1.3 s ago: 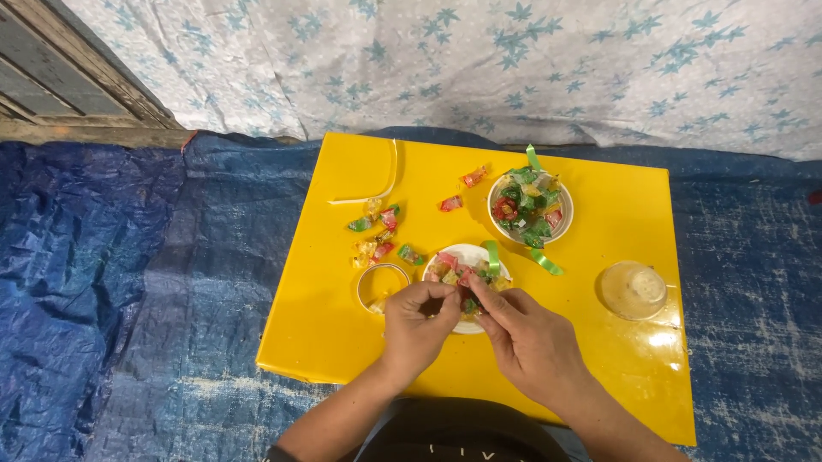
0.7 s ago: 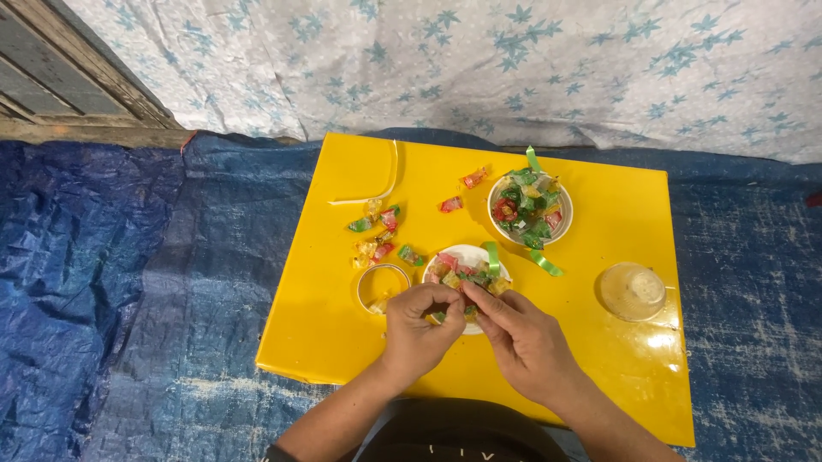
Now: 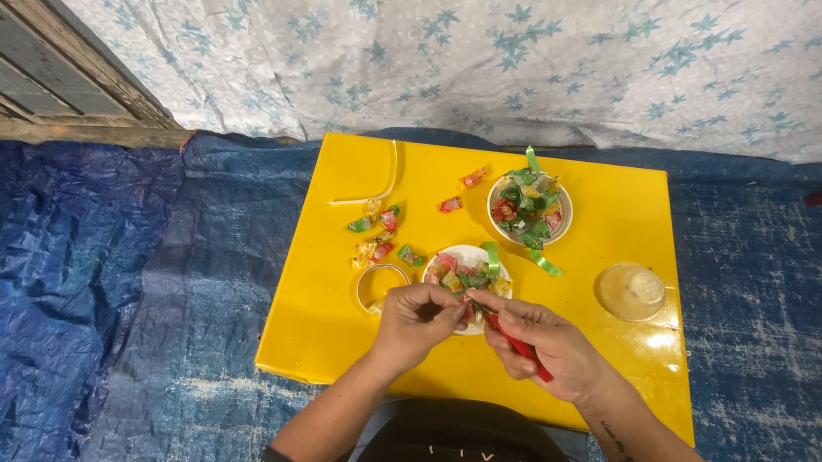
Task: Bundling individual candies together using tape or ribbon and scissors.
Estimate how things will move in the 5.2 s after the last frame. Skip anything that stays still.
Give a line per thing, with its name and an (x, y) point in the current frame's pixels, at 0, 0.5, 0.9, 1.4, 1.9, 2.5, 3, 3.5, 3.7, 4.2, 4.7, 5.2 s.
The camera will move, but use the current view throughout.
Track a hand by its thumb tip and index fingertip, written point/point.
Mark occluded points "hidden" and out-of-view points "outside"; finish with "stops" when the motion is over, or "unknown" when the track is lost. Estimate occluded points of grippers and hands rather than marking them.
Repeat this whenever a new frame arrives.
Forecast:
red-handled scissors: (516, 343) (504, 325) (504, 334) (508, 336) (511, 348) (514, 346) (530, 345) (680, 334) (677, 336) (657, 322) (659, 312) (677, 316)
red wrapped candy: (467, 309) (465, 307) (466, 312) (466, 310) (471, 308) (466, 305) (459, 296) (456, 290) (465, 292) (461, 292) (463, 295) (464, 287)
left hand: (463, 308)/(463, 315) (458, 306)/(460, 306) (461, 308)/(462, 319) (460, 310)/(459, 323) (465, 312)/(465, 319) (461, 313)/(462, 317) (450, 307)/(453, 306) (443, 300)/(446, 297) (451, 302)/(454, 297) (447, 300)/(450, 298) (454, 300)/(452, 302) (455, 282)/(446, 283)
right hand: (500, 317)/(469, 293) (508, 330)/(487, 282) (490, 336)/(468, 290) (489, 335)/(468, 290) (497, 321)/(471, 291) (504, 322)/(480, 290) (530, 318)/(496, 273) (661, 312)/(651, 290) (659, 317)/(661, 291) (651, 311)/(655, 289) (647, 303)/(648, 304) (656, 299)/(659, 304)

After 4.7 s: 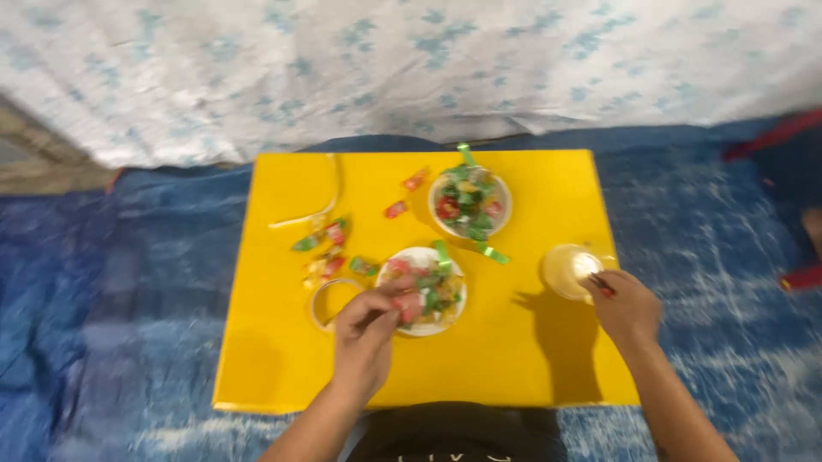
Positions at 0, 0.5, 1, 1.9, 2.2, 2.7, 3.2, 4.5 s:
red-handled scissors: (602, 286) (617, 288) (613, 290) (454, 338) (447, 333) (448, 333) (455, 338) (458, 336)
left hand: (399, 311)/(396, 314) (398, 293)/(390, 296) (411, 314)/(411, 297) (414, 327)/(410, 307) (417, 327)/(414, 309) stops
right hand: (590, 280)/(592, 280) (597, 275)/(601, 279) (588, 273)/(588, 289) (438, 349)/(430, 298) (433, 354)/(429, 302) (432, 343)/(413, 312) (438, 351)/(425, 304) (441, 348)/(426, 301)

